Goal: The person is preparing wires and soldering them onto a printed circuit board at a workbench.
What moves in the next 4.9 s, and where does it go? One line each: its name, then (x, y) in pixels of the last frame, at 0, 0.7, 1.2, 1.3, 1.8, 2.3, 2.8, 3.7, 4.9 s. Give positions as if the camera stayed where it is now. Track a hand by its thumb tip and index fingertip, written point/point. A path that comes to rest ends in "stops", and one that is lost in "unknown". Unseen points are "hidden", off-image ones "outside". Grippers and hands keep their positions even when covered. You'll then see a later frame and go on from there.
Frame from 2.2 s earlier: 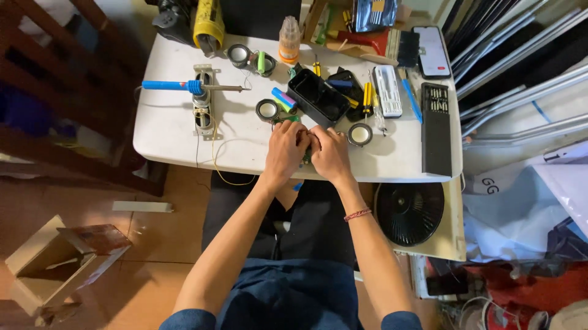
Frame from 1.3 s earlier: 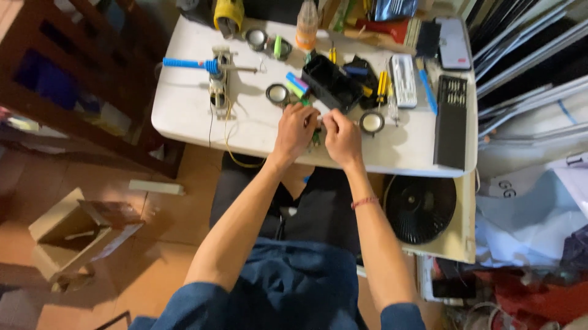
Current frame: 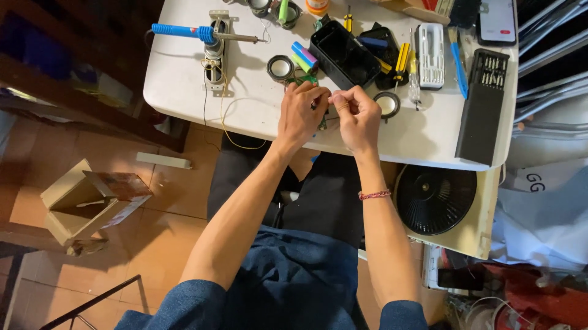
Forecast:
green circuit board: (312, 103) (313, 101) (311, 100) (311, 100) (317, 98) (319, 100) (320, 101) hidden (302, 86)
thin red and black speaker wires: (333, 101) (332, 103) (332, 95) (331, 94) (339, 94) (340, 98) (340, 103) hidden (357, 111)
left hand: (328, 96)/(329, 97) (324, 96)/(327, 94) (321, 103)/(321, 79) (321, 103)/(318, 85) (325, 79)/(326, 84) (325, 90)/(316, 100) (330, 95)/(324, 104) (324, 91)/(316, 97) (322, 99)/(321, 75)
right hand: (338, 92)/(335, 103) (342, 92)/(337, 103) (352, 85)/(346, 95) (352, 86)/(346, 96) (347, 89)/(342, 96) (348, 91)/(346, 103) (351, 89)/(348, 102) (362, 115)/(358, 127) (367, 101)/(367, 100)

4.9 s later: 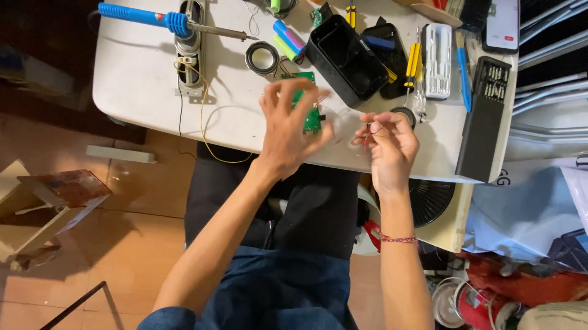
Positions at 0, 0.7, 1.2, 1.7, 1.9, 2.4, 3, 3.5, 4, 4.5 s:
thin red and black speaker wires: (365, 131) (354, 127) (333, 106) (328, 103) (328, 104) (329, 104) (328, 105) stops
left hand: (329, 120)/(331, 94) (334, 132)/(332, 128) (319, 102)/(319, 99) (322, 105)/(319, 100) (319, 107)/(317, 103) (321, 110)/(317, 108) (323, 106)/(318, 105) (319, 109)/(317, 107) (317, 108)/(317, 108) (320, 112)/(322, 105)
right hand: (376, 122)/(376, 120) (366, 115)/(367, 114) (333, 109)/(335, 101) (333, 102)/(333, 100) (333, 103)/(332, 101) (336, 104)/(335, 102) (334, 106)/(334, 105) (333, 108)/(332, 106) stops

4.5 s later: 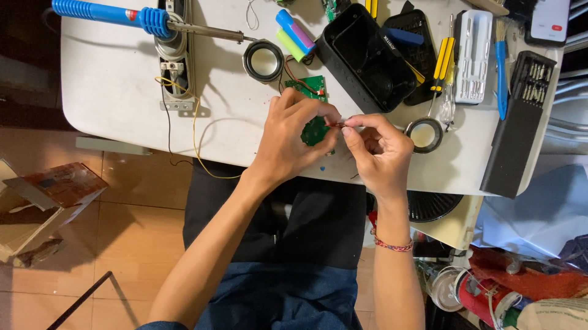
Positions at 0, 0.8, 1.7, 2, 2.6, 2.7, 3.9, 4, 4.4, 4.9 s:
right hand: (344, 124)/(346, 122) (343, 127)/(345, 126) (348, 131)/(347, 136) (348, 127)/(351, 122) (343, 123)/(341, 127) (343, 123)/(341, 128) (342, 124)/(342, 134) (343, 125)/(345, 127) (336, 124)/(336, 122) (339, 126)/(335, 132)

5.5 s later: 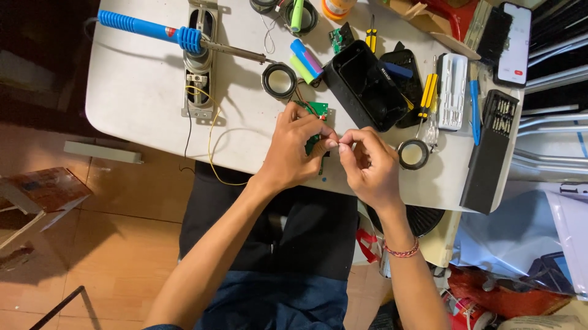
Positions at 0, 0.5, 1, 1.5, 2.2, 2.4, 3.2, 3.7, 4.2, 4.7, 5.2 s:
left hand: (337, 140)/(333, 143) (336, 137)/(331, 141) (337, 141)/(332, 143) (336, 139)/(334, 141) (338, 142)/(338, 138) (336, 139)/(336, 132) (332, 138)/(336, 134) (329, 138)/(333, 123) (328, 138)/(334, 126) stops
right hand: (343, 142)/(342, 144) (349, 142)/(339, 152) (344, 142)/(343, 146) (341, 139)/(340, 140) (351, 136)/(348, 137) (352, 134)/(349, 133) (340, 140)/(352, 128) (340, 138)/(344, 133) (344, 137)/(346, 131) (340, 139)/(343, 137) (337, 140)/(346, 132)

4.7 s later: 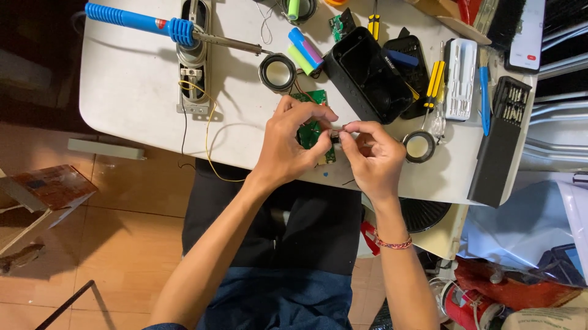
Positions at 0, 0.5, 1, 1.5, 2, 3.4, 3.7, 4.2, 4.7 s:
small round black speaker: (277, 72) (277, 72) (277, 72) (277, 72) (277, 72) (270, 82) (255, 102) (118, 104) (119, 120)
thin red and black speaker wires: (338, 129) (340, 131) (337, 130) (337, 129) (337, 128) (377, 168) stops
left hand: (328, 133)/(335, 121) (328, 132)/(334, 122) (328, 135)/(334, 126) (328, 133)/(333, 125) (327, 132)/(332, 126) (260, 127)/(259, 87) (245, 139)/(243, 102) (135, 144)/(97, 110) (133, 138)/(95, 115)
right hand: (341, 132)/(345, 130) (339, 134)/(347, 125) (343, 129)/(345, 126) (346, 128)/(342, 127) (347, 126)/(341, 123) (280, 110)/(286, 80) (263, 120)/(267, 104) (149, 127)/(143, 108) (151, 139)/(135, 125)

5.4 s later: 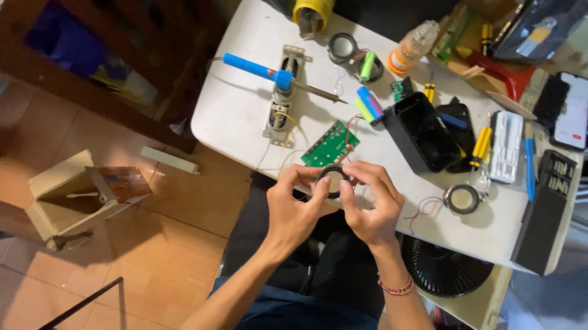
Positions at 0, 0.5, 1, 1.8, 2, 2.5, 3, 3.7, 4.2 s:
green circuit board: (330, 148) (330, 148) (336, 156) (347, 162) stops
small round black speaker: (334, 182) (389, 183) (397, 171) (399, 162) stops
left hand: (329, 179)/(320, 171) (367, 203)/(374, 178) (328, 191)/(336, 176) (358, 172)/(361, 164) (368, 173)/(364, 168) (362, 177)/(362, 173) stops
right hand: (342, 176)/(342, 170) (375, 189)/(389, 166) (383, 172)/(401, 157) (389, 166)/(395, 159) (381, 165)/(385, 163) (372, 163)/(380, 170) (379, 168)/(380, 173) (380, 175)/(380, 176) (376, 174)/(378, 169)

